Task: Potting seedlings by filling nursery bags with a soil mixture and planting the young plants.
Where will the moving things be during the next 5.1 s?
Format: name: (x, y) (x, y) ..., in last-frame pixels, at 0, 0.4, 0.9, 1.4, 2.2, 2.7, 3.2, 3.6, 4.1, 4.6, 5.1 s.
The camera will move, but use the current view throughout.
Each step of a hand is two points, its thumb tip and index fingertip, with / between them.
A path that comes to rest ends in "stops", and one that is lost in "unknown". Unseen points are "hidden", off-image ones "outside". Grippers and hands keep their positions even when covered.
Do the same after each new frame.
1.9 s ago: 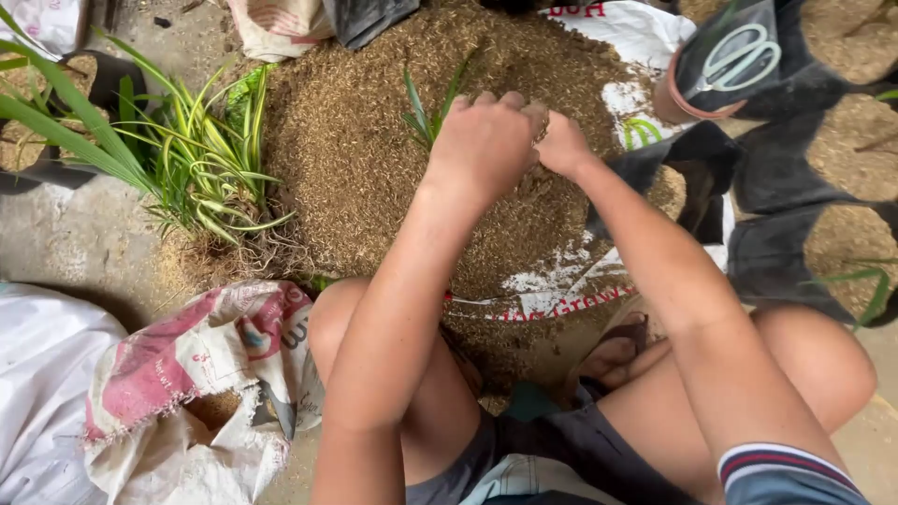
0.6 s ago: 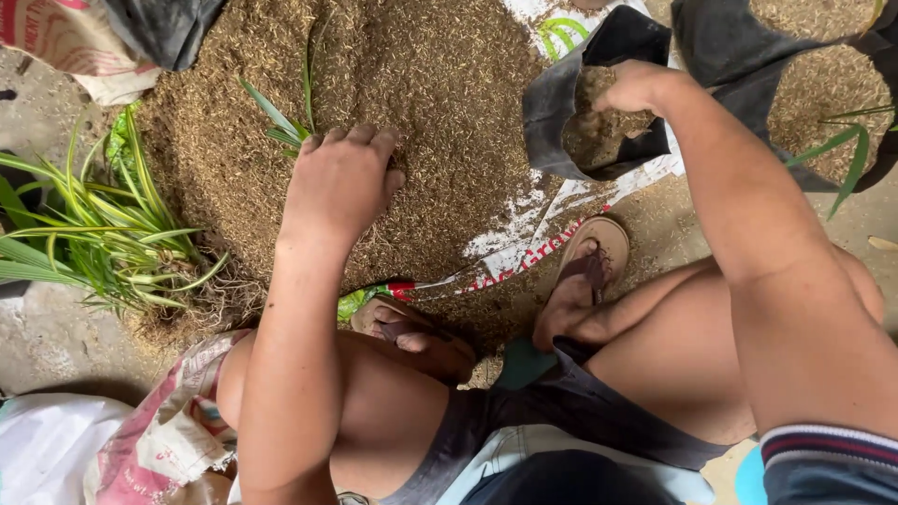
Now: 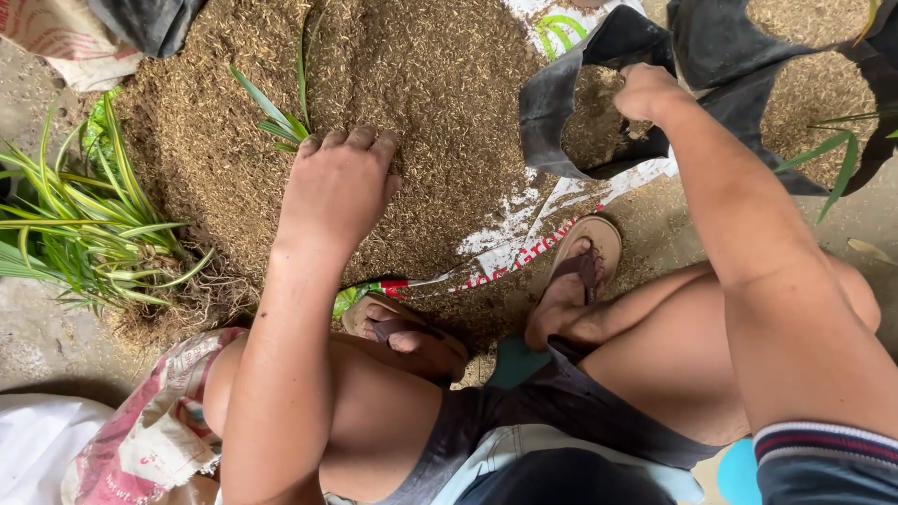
left hand: (399, 180)/(391, 140) (394, 176)/(392, 139) (403, 204)/(403, 164) (399, 212)/(393, 181) (418, 210)/(420, 173) (414, 222)/(417, 187) (417, 218)/(420, 191) (362, 164)/(366, 137) (287, 186)/(314, 154) (334, 159)/(333, 127) (325, 190)/(336, 150)
right hand: (637, 103)/(624, 68) (640, 89)/(632, 59) (594, 56)/(601, 41) (578, 157)/(565, 160) (572, 114)/(564, 69) (582, 171)/(579, 170) (551, 127)/(538, 118) unknown

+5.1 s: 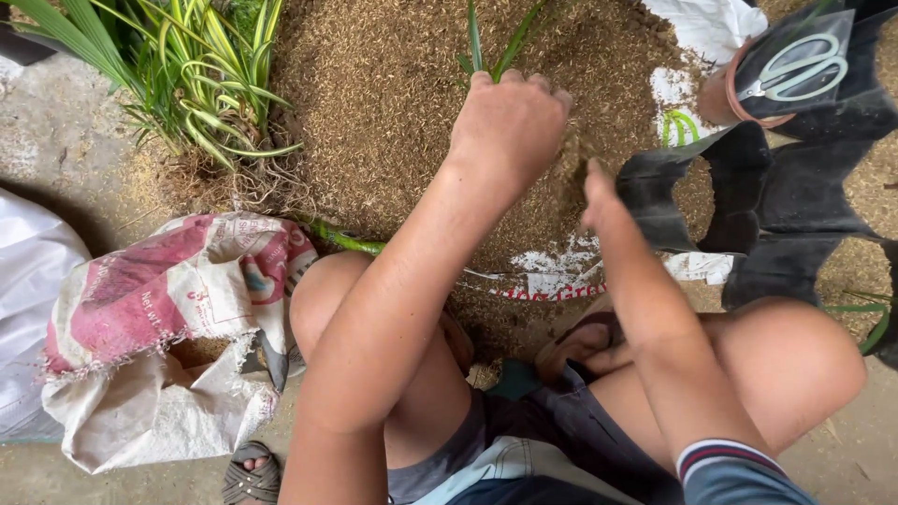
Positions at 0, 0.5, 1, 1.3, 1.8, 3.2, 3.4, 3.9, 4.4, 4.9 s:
left hand: (536, 131)/(556, 106) (560, 134)/(576, 104) (587, 148)/(587, 116) (566, 152)/(567, 129) (580, 173)/(578, 138) (570, 177)/(570, 138) (568, 179)/(567, 140) (568, 175)/(565, 144) (571, 175)/(569, 142) (567, 145)/(568, 110)
right hand: (593, 156)/(598, 170) (543, 128)/(543, 123) (702, 91)/(707, 72) (769, 158)/(784, 129) (732, 172)/(745, 158) (728, 193)/(714, 155) (707, 183)/(702, 164) (717, 186)/(696, 170) (709, 172)/(706, 178) (617, 136)/(619, 130)

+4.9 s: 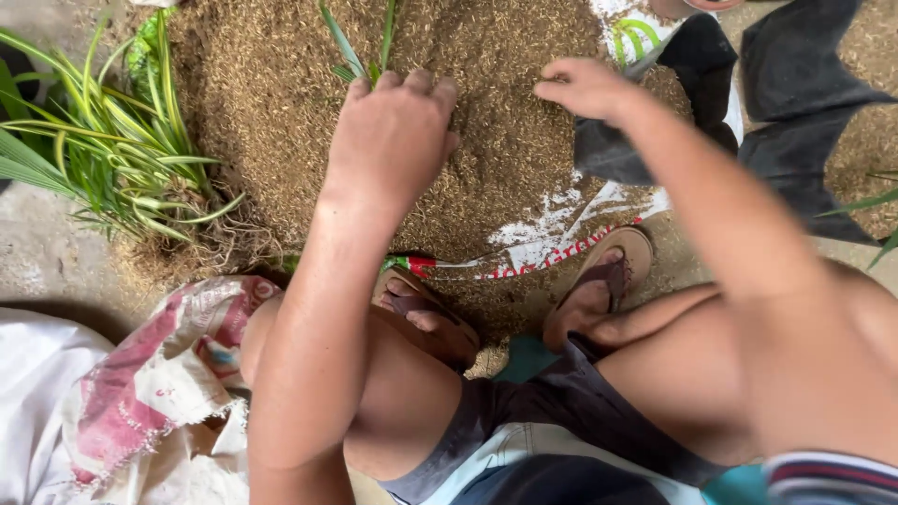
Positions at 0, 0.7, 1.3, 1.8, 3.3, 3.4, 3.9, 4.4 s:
black plastic nursery bag: (657, 109) (657, 109) (657, 109) (657, 109) (672, 119) stops
left hand: (454, 138)/(448, 98) (415, 106)/(397, 63) (402, 117)/(391, 51) (406, 121)/(389, 60) (609, 85)/(601, 90) (607, 89)/(597, 93) (613, 97)/(611, 100) (600, 96)/(613, 82)
right hand: (538, 91)/(545, 77) (544, 42)/(554, 16) (697, 75)/(696, 41) (706, 98)/(717, 64) (625, 89)/(640, 79) (612, 123)/(610, 100) (621, 137)/(631, 103) (589, 134)/(581, 121)

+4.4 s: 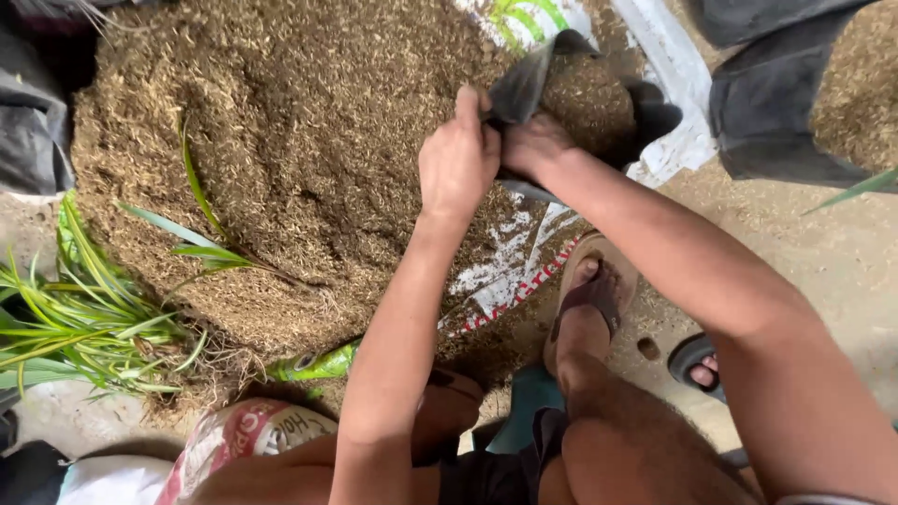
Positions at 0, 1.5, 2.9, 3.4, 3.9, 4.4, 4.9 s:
black plastic nursery bag: (575, 112) (583, 135) (565, 131) (567, 134) (569, 134) (572, 129) (524, 237)
left hand: (478, 125)/(483, 108) (620, 147)/(631, 129) (521, 185)/(515, 169) (589, 160)/(572, 104) (634, 150)/(621, 88) (514, 243)/(501, 206) (484, 339)/(486, 331)
right hand: (507, 144)/(494, 131) (669, 171)/(691, 192) (630, 200)/(644, 211) (634, 205)/(657, 237) (638, 204)/(659, 238) (632, 122)/(678, 104) (599, 196)/(622, 198)

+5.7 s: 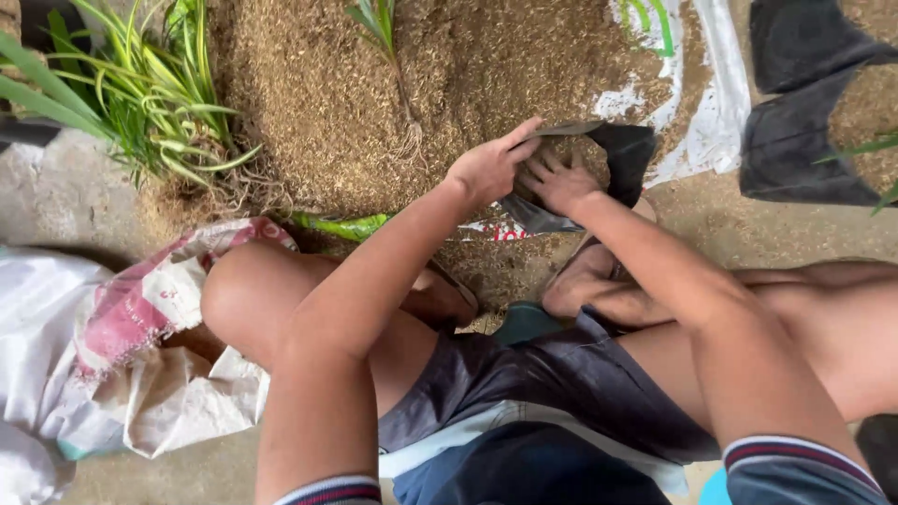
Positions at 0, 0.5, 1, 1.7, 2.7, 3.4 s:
left hand: (492, 181)/(502, 169) (479, 197)/(491, 156) (485, 200)/(496, 161) (483, 262)/(524, 205) (492, 232)/(496, 230) (488, 151)/(485, 147)
right hand: (538, 195)/(519, 174) (548, 42)/(542, 47) (486, 65)/(525, 42) (561, 142)/(598, 110) (546, 154)/(555, 136) (538, 198)/(540, 188)

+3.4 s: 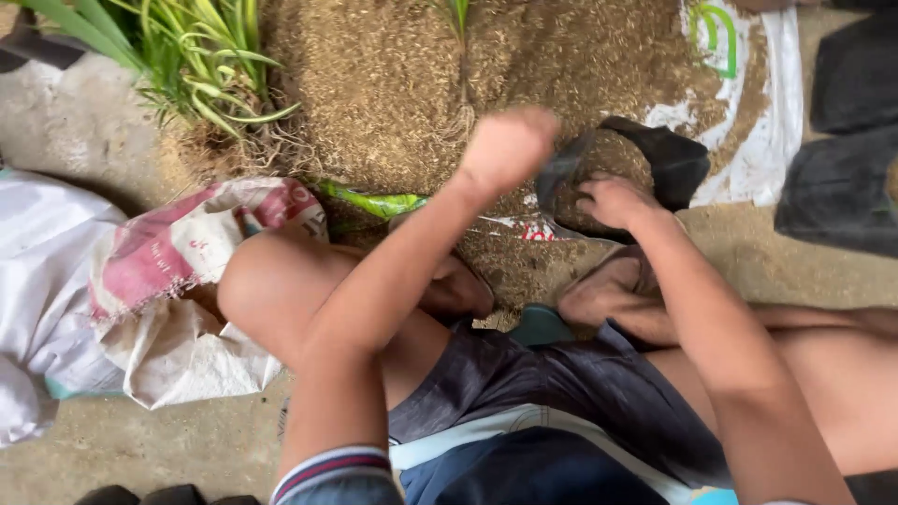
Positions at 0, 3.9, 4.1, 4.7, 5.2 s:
small green seedling with bare roots: (462, 35) (755, 65) (742, 63) (736, 65) (732, 66)
left hand: (544, 144)/(541, 139) (624, 175)/(622, 129) (609, 181)/(619, 145) (597, 185)/(650, 153) (587, 205)/(588, 204)
right hand: (576, 200)/(578, 189) (855, 48)/(893, 81) (835, 55)/(871, 92) (835, 55)/(870, 93) (829, 65)/(841, 77)

